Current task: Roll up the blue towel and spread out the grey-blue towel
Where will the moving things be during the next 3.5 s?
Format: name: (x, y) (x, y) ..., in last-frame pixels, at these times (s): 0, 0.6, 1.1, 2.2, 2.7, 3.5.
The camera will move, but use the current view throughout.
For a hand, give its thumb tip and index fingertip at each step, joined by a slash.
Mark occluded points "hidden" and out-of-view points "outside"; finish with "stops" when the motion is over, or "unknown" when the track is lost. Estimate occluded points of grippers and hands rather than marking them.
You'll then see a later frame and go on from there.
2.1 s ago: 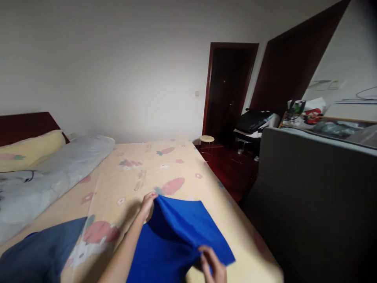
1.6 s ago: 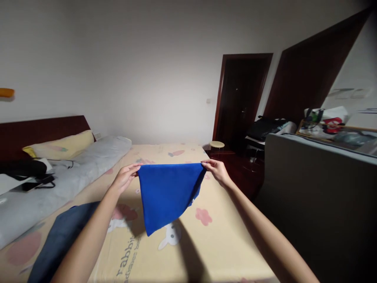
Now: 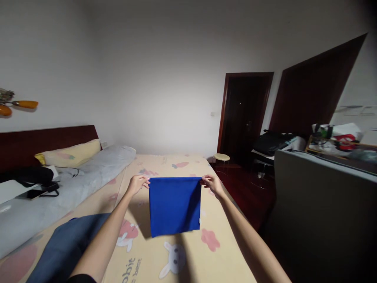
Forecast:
bright blue towel: (175, 205) (181, 243) (182, 262) (182, 257) stops
left hand: (151, 177)/(150, 181) (154, 271)/(149, 282) outside (170, 274)/(172, 255) (167, 267)/(173, 244) (175, 242)/(179, 228)
right hand: (201, 176)/(202, 179) (214, 267)/(212, 269) unknown

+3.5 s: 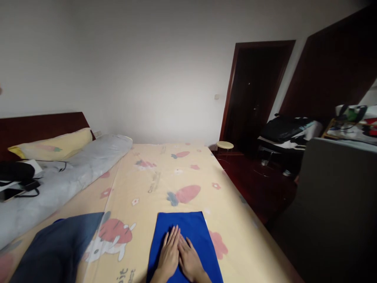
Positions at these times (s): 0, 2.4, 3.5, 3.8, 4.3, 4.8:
bright blue towel: (184, 251) (183, 249) (184, 248) (184, 253) (184, 259) (184, 257)
right hand: (179, 254)/(174, 236) (225, 279)/outside outside outside outside outside

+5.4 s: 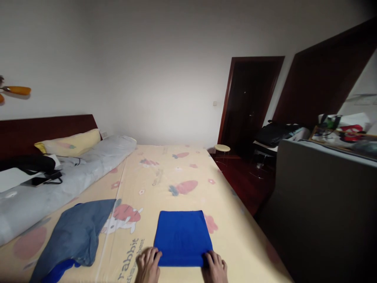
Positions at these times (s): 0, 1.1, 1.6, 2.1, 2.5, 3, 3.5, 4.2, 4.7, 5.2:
bright blue towel: (183, 240) (183, 243) (180, 248) (181, 247) (180, 246) (177, 255) (180, 253) (181, 240) (184, 256) (204, 234)
left hand: (152, 268)/(161, 255) (154, 271)/(163, 251) (151, 257)/(155, 244) (168, 271)/(176, 251) (152, 263)/(161, 248) (154, 258)/(160, 242) (157, 267)/(168, 246) (171, 253)/(170, 244) unknown

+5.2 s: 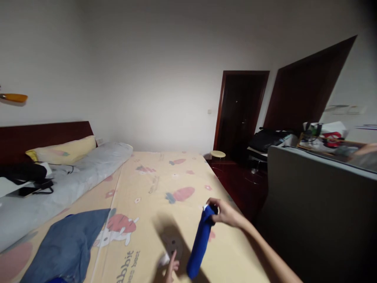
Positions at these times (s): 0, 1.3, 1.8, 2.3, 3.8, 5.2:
bright blue towel: (201, 241) hidden (252, 242) stops
grey-blue towel: (67, 244) (67, 244) (66, 248) (99, 250) (169, 272) (178, 205)

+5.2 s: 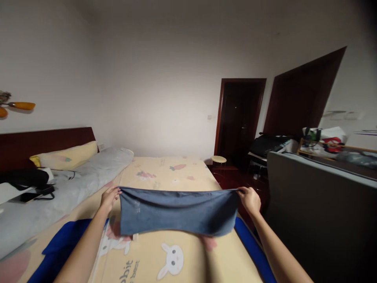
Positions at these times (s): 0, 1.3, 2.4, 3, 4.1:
grey-blue towel: (178, 211) (177, 257) stops
left hand: (120, 189)/(117, 188) outside (133, 278)/(139, 271) (136, 230)/(135, 223) (170, 241)/(173, 238)

